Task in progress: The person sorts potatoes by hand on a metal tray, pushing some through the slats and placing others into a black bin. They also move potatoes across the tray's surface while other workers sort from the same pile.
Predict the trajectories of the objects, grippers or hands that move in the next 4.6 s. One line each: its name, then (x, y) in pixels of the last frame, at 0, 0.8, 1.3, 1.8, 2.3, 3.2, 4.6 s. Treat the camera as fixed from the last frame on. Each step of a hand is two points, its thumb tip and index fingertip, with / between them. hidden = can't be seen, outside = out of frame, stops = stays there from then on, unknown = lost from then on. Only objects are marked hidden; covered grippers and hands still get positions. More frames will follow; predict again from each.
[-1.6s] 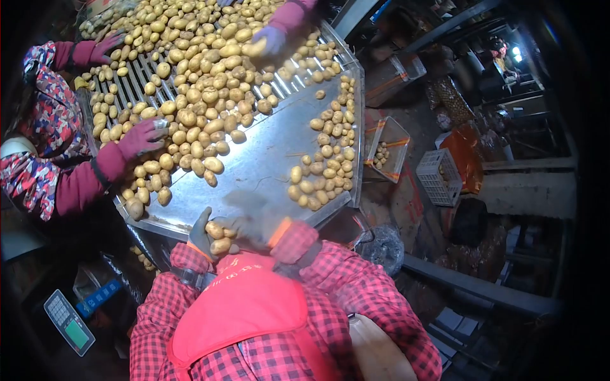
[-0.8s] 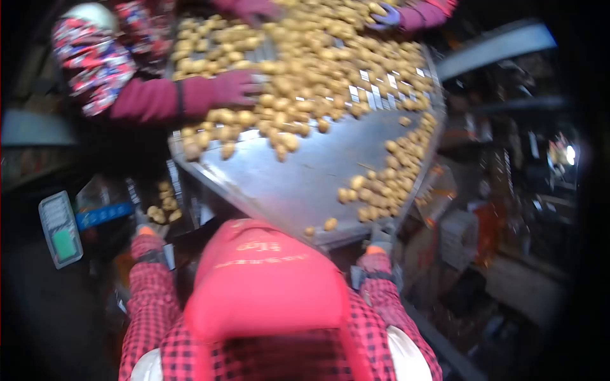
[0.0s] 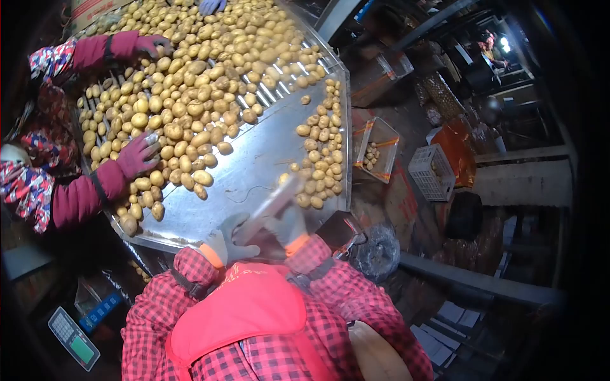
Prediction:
flat metal divider plate: (268, 210) (177, 190) (180, 199) (180, 197) (178, 193) (178, 194) (171, 203)
batch of small potatoes: (319, 152) (302, 181) (302, 176) (292, 187) (284, 190) (293, 206) (283, 211)
left hand: (253, 244)/(245, 223) (172, 235)/(157, 213) (172, 240)/(159, 219) (173, 237)/(159, 219) (175, 234)/(160, 217) stops
right hand: (264, 216)/(271, 203) (314, 114)/(320, 110) (318, 105)/(319, 100) (315, 140)/(318, 132) (296, 141)/(298, 133) (308, 148)/(315, 144) (271, 205)/(278, 200)

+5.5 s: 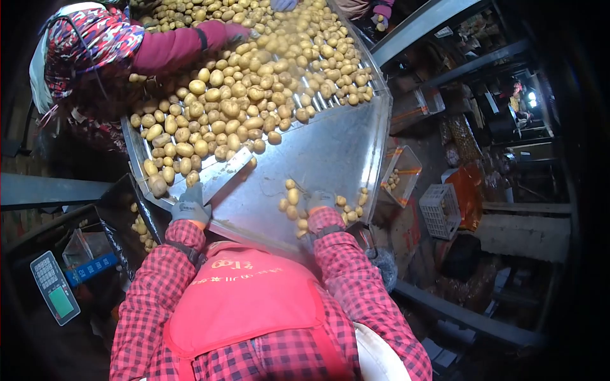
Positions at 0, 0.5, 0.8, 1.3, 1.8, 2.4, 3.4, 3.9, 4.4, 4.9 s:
batch of small potatoes: (315, 208) (311, 207) (310, 207) (324, 208) (317, 213) (323, 215) (343, 213) (356, 203) hidden hidden
right hand: (304, 196)/(312, 195) (303, 196)/(311, 191) (299, 198)/(304, 181) (295, 209)/(296, 201) (315, 201)/(314, 195) (384, 206)/(396, 201) (310, 229)/(315, 223) (332, 217)/(336, 205) (343, 211)/(348, 213) (321, 246)/(326, 244)

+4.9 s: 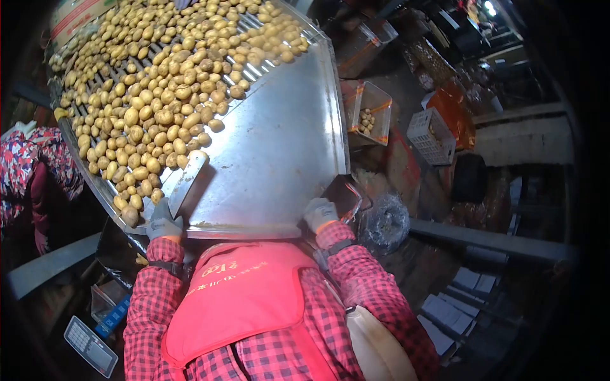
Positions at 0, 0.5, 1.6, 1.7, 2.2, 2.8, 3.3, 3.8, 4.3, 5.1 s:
flat metal divider plate: (183, 184) (262, 168) (299, 199) (303, 196) (304, 192) (312, 196) stops
heap of mixed-size potatoes: (172, 119) (172, 119) (172, 119) (172, 119) (172, 119) (172, 119) (168, 127) (182, 144) (219, 166) (221, 184)
left hand: (179, 219)/(164, 199) (242, 213)/(230, 188) (174, 221)/(170, 221) (175, 221)/(171, 221) (179, 221)/(175, 223) (144, 166)/(138, 160) (135, 101)/(127, 93) (148, 112)/(144, 108) (182, 158)/(172, 147) (176, 201)/(166, 190)
right hand: (304, 214)/(310, 210) (244, 188)/(243, 187) (288, 184)/(299, 188) (290, 184)/(300, 189) (319, 168)/(317, 179) (230, 130)/(239, 121) (141, 79)/(147, 65) (158, 93)/(167, 86) (226, 120)/(223, 109) (221, 124)/(225, 115)

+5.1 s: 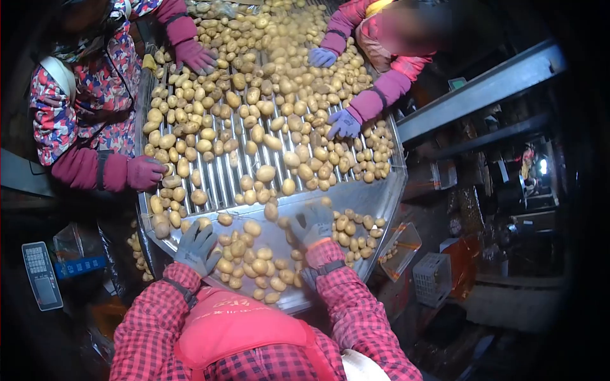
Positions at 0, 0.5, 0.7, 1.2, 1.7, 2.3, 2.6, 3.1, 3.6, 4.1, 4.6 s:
heap of mixed-size potatoes: (262, 262) (263, 253) (266, 257) (257, 262) (256, 263) (242, 257) (242, 246) (254, 259) (262, 256) stops
left hand: (218, 253)/(214, 238) (217, 249)/(211, 237) (217, 248)/(212, 238) (218, 251)/(213, 240) (213, 256)/(211, 245) (194, 279)/(194, 272) (140, 297)/(141, 296) (161, 315)/(160, 316) (162, 294)/(161, 294) (200, 248)/(196, 242) (198, 240)/(193, 237)
right hand: (293, 219)/(300, 213) (298, 165)/(310, 157) (324, 186)/(336, 180) (240, 191)/(249, 176) (289, 254)/(299, 237) (245, 236)/(251, 229) (235, 227)/(241, 215) (284, 239)/(281, 241) (367, 339)/(366, 340) (322, 328)/(327, 324) (292, 285)/(304, 271)

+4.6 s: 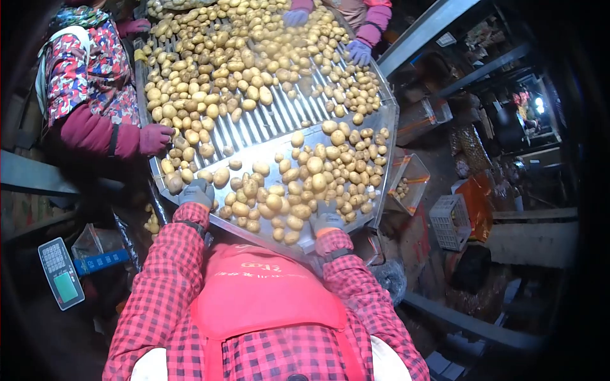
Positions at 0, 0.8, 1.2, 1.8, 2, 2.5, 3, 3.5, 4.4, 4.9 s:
heap of mixed-size potatoes: (276, 198) (276, 198) (276, 198) (291, 183) (297, 167) (274, 163) stops
handful of large potatoes: hidden hidden (215, 181) (244, 197) (249, 213) (257, 212) (259, 212) (260, 214) (262, 213) (218, 219)
handful of round and oblong potatoes: hidden hidden hidden hidden hidden hidden hidden hidden (272, 164) (281, 196)
left hand: (210, 186)/(205, 187) (211, 185)/(206, 188) (221, 187)/(222, 181) (255, 171)/(259, 172) (249, 172)/(266, 181) (253, 197)/(259, 180) (245, 179)/(260, 183) (244, 188)/(259, 186) (257, 204)/(262, 185) (182, 202)/(199, 196)
right hand: (310, 219)/(319, 203) (313, 214)/(322, 201) (313, 214)/(322, 201) (307, 185)/(308, 178) (283, 178)/(287, 162) (303, 166)/(312, 153) (268, 185)/(265, 172) (255, 213)/(254, 187) (276, 162)/(261, 155) (286, 175)/(268, 188)

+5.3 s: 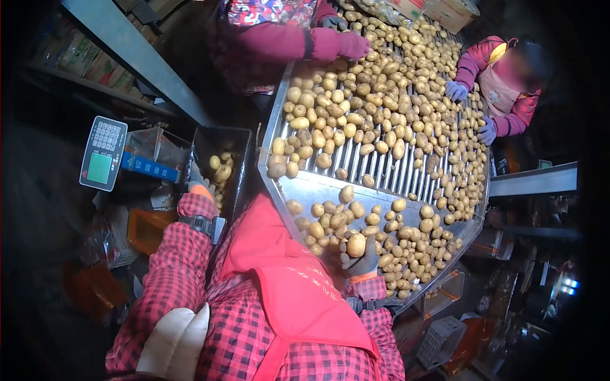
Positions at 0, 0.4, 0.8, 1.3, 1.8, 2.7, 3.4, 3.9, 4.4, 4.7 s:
heap of mixed-size potatoes: (338, 224) (345, 230) (351, 235) (358, 236) hidden hidden hidden hidden hidden hidden
handful of round and oblong potatoes: (356, 245) (320, 220) (309, 217) (314, 234) (311, 234) (311, 224) (308, 201) (309, 232) (275, 273) (205, 245)
left hand: (202, 162)/(218, 161) (321, 219)/(326, 209) (318, 234)/(320, 208) (325, 243)/(335, 237) (332, 221)/(342, 229) (326, 219)/(332, 218) (317, 198)/(328, 196) (327, 232)/(333, 230) (290, 263)/(305, 256) (195, 238)/(207, 230)
right hand: (375, 234)/(351, 232) (342, 231)/(348, 211) (362, 256)/(370, 241) (401, 224)/(408, 214) (352, 225)/(352, 213) (350, 198)/(354, 185) (357, 141)/(361, 134) (351, 215)/(364, 197) (311, 253)/(317, 222) (345, 226)/(346, 215)

